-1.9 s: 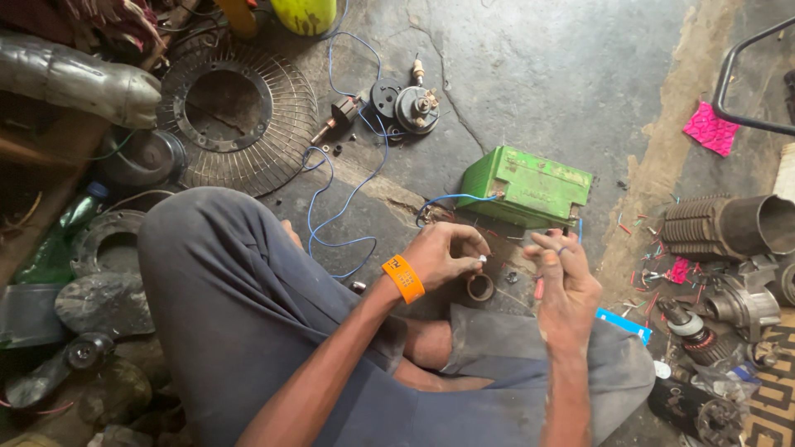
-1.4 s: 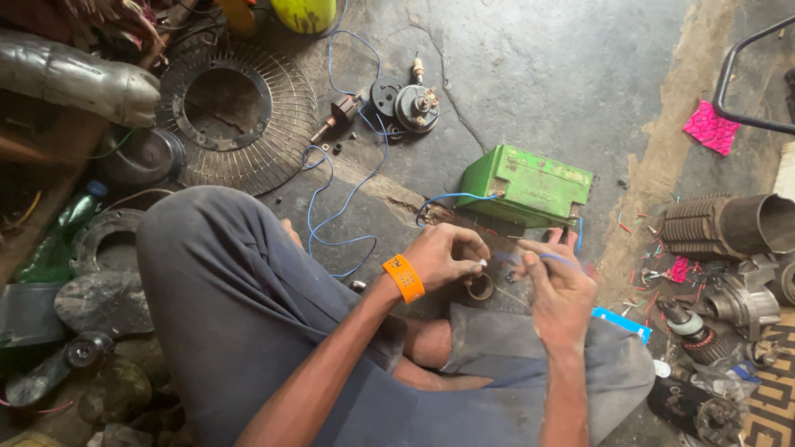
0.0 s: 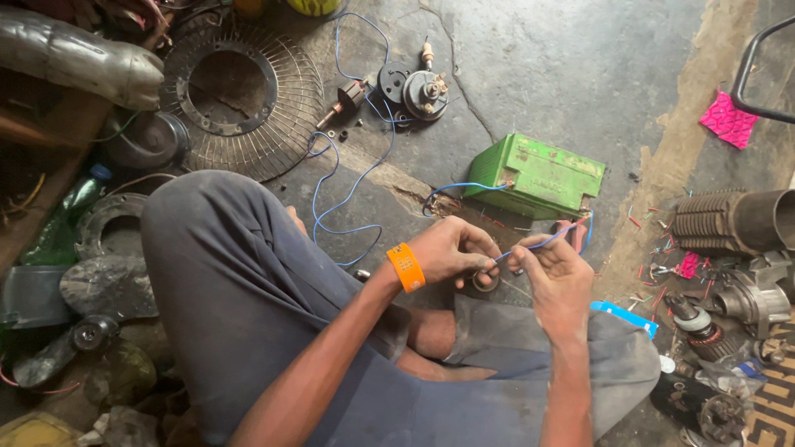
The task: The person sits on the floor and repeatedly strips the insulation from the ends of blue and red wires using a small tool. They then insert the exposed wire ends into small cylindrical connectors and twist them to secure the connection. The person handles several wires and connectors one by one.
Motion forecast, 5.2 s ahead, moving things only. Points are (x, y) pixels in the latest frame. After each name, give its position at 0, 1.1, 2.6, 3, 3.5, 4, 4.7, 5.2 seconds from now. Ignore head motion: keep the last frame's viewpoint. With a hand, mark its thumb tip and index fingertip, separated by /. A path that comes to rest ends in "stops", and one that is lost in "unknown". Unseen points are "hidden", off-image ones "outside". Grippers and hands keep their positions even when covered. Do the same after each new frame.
short blue wire: (537, 245) (547, 249) (512, 258) (503, 266) (492, 277) (480, 288) (479, 286) (485, 292)
small white cylindrical connector: (493, 262) (497, 260) (494, 264) (495, 263) hidden hidden (494, 217) (510, 244)
left hand: (492, 265)/(500, 267) (493, 270)/(499, 264) (490, 270)/(496, 257) (490, 271)/(499, 259) (488, 274)/(497, 262) (492, 236)/(497, 228) (491, 227)/(497, 199) (507, 253)/(516, 237)
right hand: (521, 252)/(524, 243) (512, 259)/(515, 247) (526, 255)/(527, 239) (508, 264)/(503, 253) (501, 265)/(502, 255) (488, 269)/(477, 258) (481, 266)/(469, 266) (489, 273)/(475, 269)

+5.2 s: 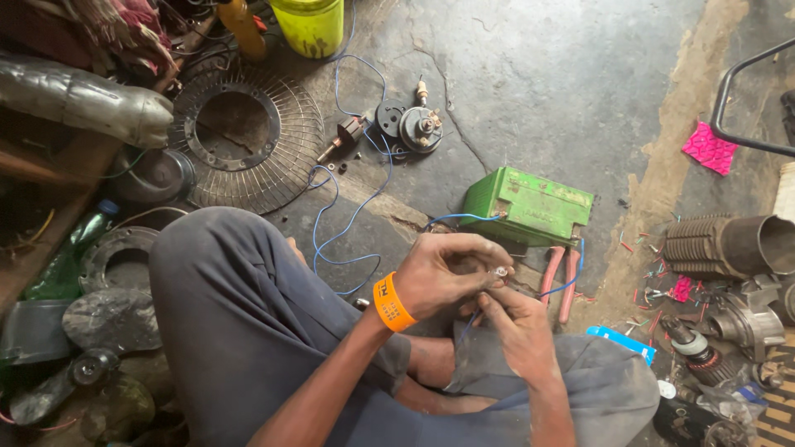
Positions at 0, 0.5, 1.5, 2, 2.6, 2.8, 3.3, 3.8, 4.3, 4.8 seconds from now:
short blue wire: (478, 318) (490, 346) (511, 345) (508, 339) (508, 339) (509, 340) (503, 341) (511, 332) (517, 337) (516, 337)
left hand: (498, 281)/(506, 265) (492, 276)/(494, 261) (492, 266)/(490, 267) (486, 258)/(484, 258) (490, 258)/(485, 259) (491, 257)/(484, 257) (491, 260)/(491, 262) (490, 262)/(489, 263) (493, 264)/(496, 260) (486, 259)/(489, 257)
right hand: (483, 299)/(469, 295) (487, 304)/(474, 309) (511, 307)/(494, 321) (498, 303)/(486, 317) (501, 306)/(486, 319) (500, 307)/(487, 320) (497, 316)/(484, 324) (512, 308)/(498, 301) (511, 305)/(500, 298) (508, 309)/(497, 306)

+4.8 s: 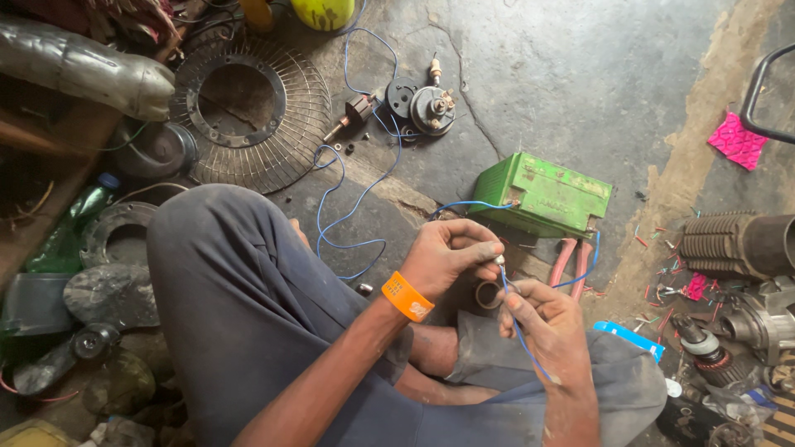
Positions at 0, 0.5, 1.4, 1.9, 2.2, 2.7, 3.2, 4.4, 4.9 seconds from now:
short blue wire: (518, 328) (523, 333) (529, 312) (527, 319) (519, 324) hidden hidden hidden hidden
small white cylindrical connector: (499, 260) (502, 262) (497, 244) (500, 255) (496, 260) (503, 275) (510, 290) (526, 291) (524, 292)
left hand: (493, 248)/(496, 246) (492, 247)/(497, 247) (495, 253)/(499, 238) (494, 237)/(505, 243) (495, 238)/(509, 243) (505, 258)/(512, 254) (512, 298)/(512, 278) stops
right hand: (512, 299)/(501, 296) (511, 303)/(509, 301) (525, 295)/(517, 286) (520, 290)/(514, 283) (513, 289)/(507, 284) (536, 283)/(527, 269) (523, 296)/(524, 284) (541, 294)/(538, 283) (530, 302)/(530, 284)

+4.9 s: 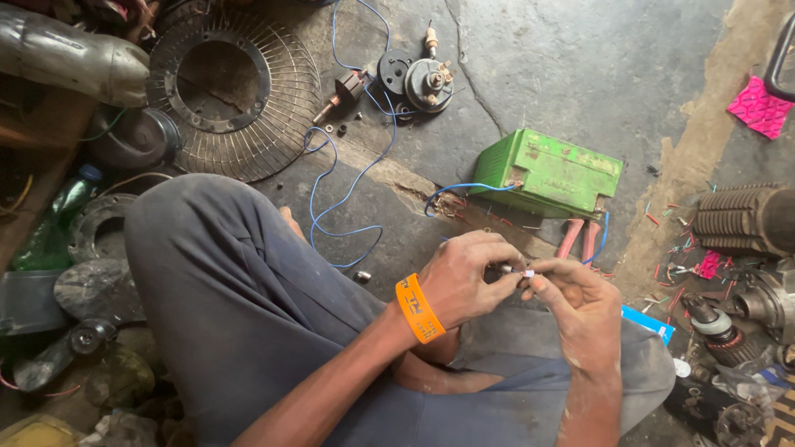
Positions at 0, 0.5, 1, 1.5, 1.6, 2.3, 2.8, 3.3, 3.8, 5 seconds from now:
short blue wire: hidden hidden (456, 230) (473, 220) (477, 225) hidden hidden hidden hidden hidden
left hand: (518, 276)/(515, 264) (518, 279)/(521, 264) (523, 282)/(525, 263) (525, 286)/(525, 268) (526, 287)/(524, 265) (520, 282)/(522, 268) (521, 282)/(516, 269) (519, 284)/(500, 269) (519, 279)/(520, 267) (516, 290)/(512, 278)
right hand: (535, 283)/(535, 264) (535, 283)/(536, 271) (537, 279)/(535, 269) (538, 278)/(537, 269) (537, 280)/(536, 269) (538, 277)/(536, 268) (538, 275)/(539, 264) (534, 278)/(536, 267) (555, 274)/(555, 260) (537, 290)/(538, 273)

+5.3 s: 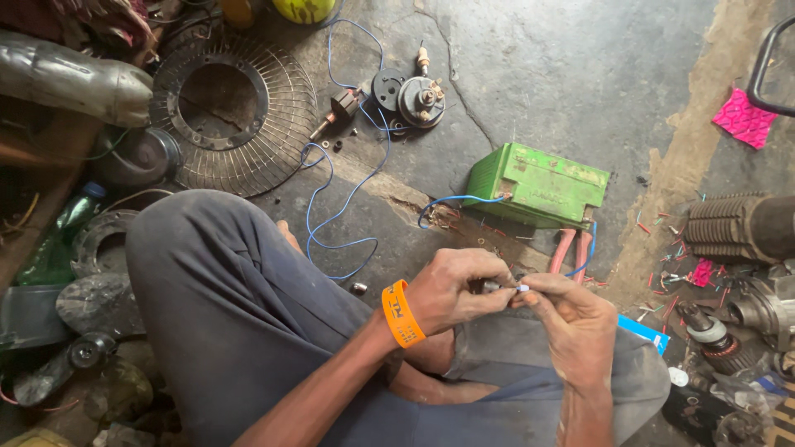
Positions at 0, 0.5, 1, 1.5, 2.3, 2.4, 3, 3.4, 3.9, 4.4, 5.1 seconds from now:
short blue wire: hidden hidden hidden (518, 271) (504, 270) (503, 270) (494, 270) (492, 275) (481, 278) (462, 334) hidden
small white cylindrical connector: (523, 288) (521, 282) (512, 297) (559, 275) (507, 266) (500, 265) (459, 258) hidden hidden hidden hidden
left hand: (508, 298)/(505, 287) (512, 293)/(514, 266) (507, 306)/(512, 294) (468, 287)/(468, 272) (493, 300)/(485, 292) (486, 299)/(481, 288) (457, 265)/(460, 257) (463, 256)/(468, 253) (432, 233)/(433, 227) (501, 284)/(500, 290) (451, 277)/(453, 276)
right hand: (527, 295)/(529, 279) (533, 289)/(531, 279) (527, 303)/(517, 301) (567, 284)/(560, 280) (504, 294)/(501, 294) (503, 296)/(499, 295) (529, 286)/(526, 276) (527, 279)/(523, 270) (524, 277)/(519, 266) (522, 269)/(514, 274) (589, 280)/(576, 275)

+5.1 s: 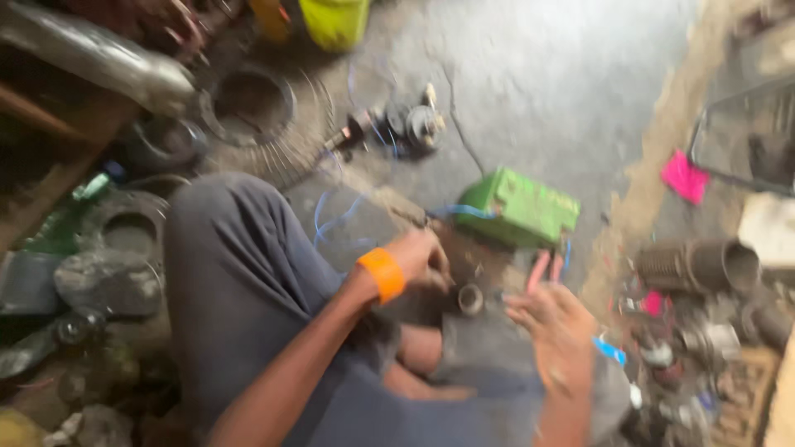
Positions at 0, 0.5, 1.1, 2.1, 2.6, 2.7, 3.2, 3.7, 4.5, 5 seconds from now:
short red wire: hidden (475, 295) hidden (476, 294) (478, 295) (477, 294) (485, 282) (489, 286) (492, 291) hidden
left hand: (438, 286)/(439, 285) (448, 266)/(437, 272) (443, 267)/(442, 276) (462, 303)/(461, 294) (428, 261)/(431, 254) (427, 248)/(430, 241) (461, 269)/(462, 260) (477, 284)/(484, 282) (483, 278)/(486, 280) (483, 277)/(481, 276)
right hand: (557, 299)/(547, 294) (486, 299)/(488, 287) (494, 300)/(488, 292) (486, 299)/(489, 287) (489, 295)/(491, 284) (488, 295)/(488, 285) (497, 287)/(499, 279) (500, 290)/(503, 282) (499, 293)/(503, 284) (489, 299)/(492, 281)

